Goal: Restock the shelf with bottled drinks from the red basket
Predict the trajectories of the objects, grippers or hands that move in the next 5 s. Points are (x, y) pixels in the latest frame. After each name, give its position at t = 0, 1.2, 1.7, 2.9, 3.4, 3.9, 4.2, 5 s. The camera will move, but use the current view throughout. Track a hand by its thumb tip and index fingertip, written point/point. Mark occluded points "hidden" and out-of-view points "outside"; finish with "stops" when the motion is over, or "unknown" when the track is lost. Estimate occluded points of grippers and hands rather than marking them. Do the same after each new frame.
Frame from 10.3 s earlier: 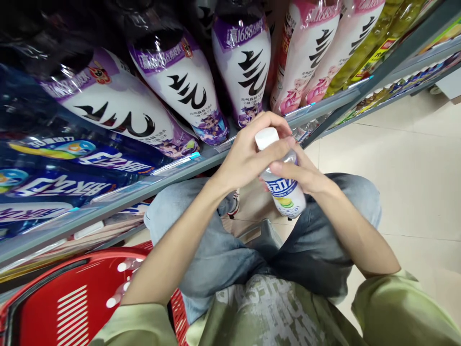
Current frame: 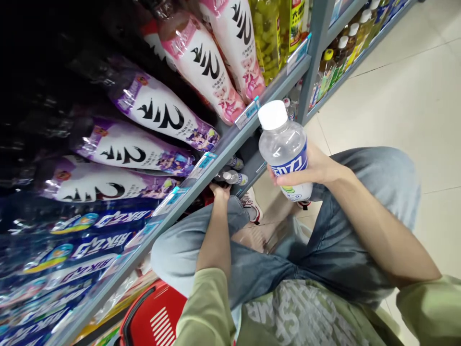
clear drink bottle with white cap and blue-white lime label: (287, 157) (272, 158) (275, 161) (301, 166) (293, 173) (270, 197) (267, 209) (265, 214)
left hand: (214, 175)/(220, 171) (216, 167)/(225, 161) unknown
right hand: (274, 187)/(269, 162) (262, 189)/(264, 164) (264, 193)/(265, 169) (285, 182)/(288, 171) (279, 189)/(282, 176) (271, 164)/(258, 192) (267, 173)/(253, 205) (266, 179)/(251, 209)

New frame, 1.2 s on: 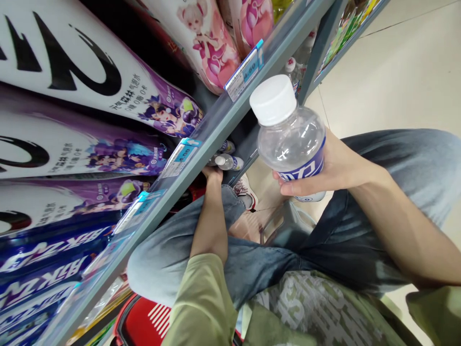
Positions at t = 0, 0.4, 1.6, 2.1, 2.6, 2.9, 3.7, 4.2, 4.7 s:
clear drink bottle with white cap and blue-white lime label: (294, 149) (300, 154) (343, 163) (324, 171) (280, 198) (274, 211) (271, 215) (270, 213) (266, 205)
right hand: (282, 200)/(277, 157) (284, 205)/(280, 164) (319, 190)/(315, 168) (303, 195)/(302, 173) (286, 155)/(262, 190) (275, 164)/(256, 204) (271, 172)/(251, 207) (269, 172)/(254, 209) (249, 202)/(257, 193)

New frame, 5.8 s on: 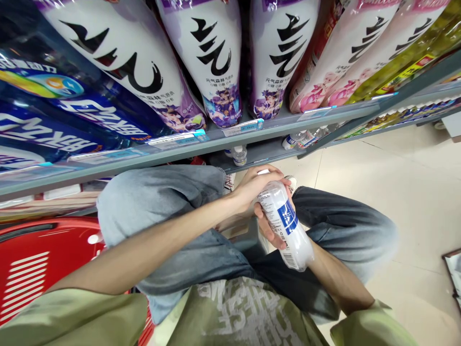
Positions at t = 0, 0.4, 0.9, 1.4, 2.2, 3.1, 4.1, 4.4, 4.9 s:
clear drink bottle with white cap and blue-white lime label: (284, 222) (269, 217) (268, 213) (267, 204) (261, 190) (264, 187) (261, 193) (262, 194) (265, 197)
left hand: (287, 175)/(283, 176) (280, 176)/(277, 173) (283, 171)/(277, 166) (271, 152)/(265, 145) (271, 150)/(266, 152) (270, 151)/(267, 154) (262, 145)/(265, 155) (257, 142)/(265, 154) (259, 141)/(271, 154)
right hand: (279, 186)/(259, 215) (281, 186)/(256, 209) (281, 182)/(251, 203) (282, 194)/(248, 211) (276, 186)/(265, 200) (270, 192)/(270, 181) (274, 188)/(264, 202) unknown

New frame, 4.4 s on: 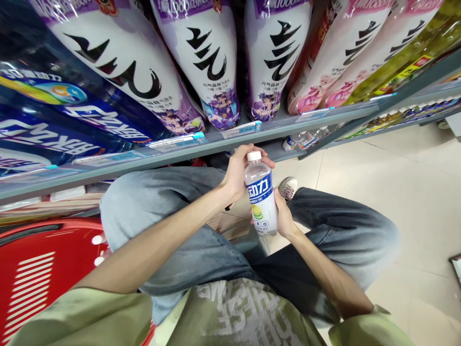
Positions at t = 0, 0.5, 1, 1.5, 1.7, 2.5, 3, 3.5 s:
clear drink bottle with white cap and blue-white lime label: (261, 195) (264, 198) (265, 200) (262, 198) (260, 198) (271, 167) (269, 151) (264, 150)
left hand: (255, 143)/(264, 156) (258, 143)/(269, 156) (261, 143)/(272, 157) (278, 162)/(273, 160) (278, 168)/(272, 165) (280, 157)/(274, 152) (274, 145)/(272, 141) (263, 153)/(267, 146)

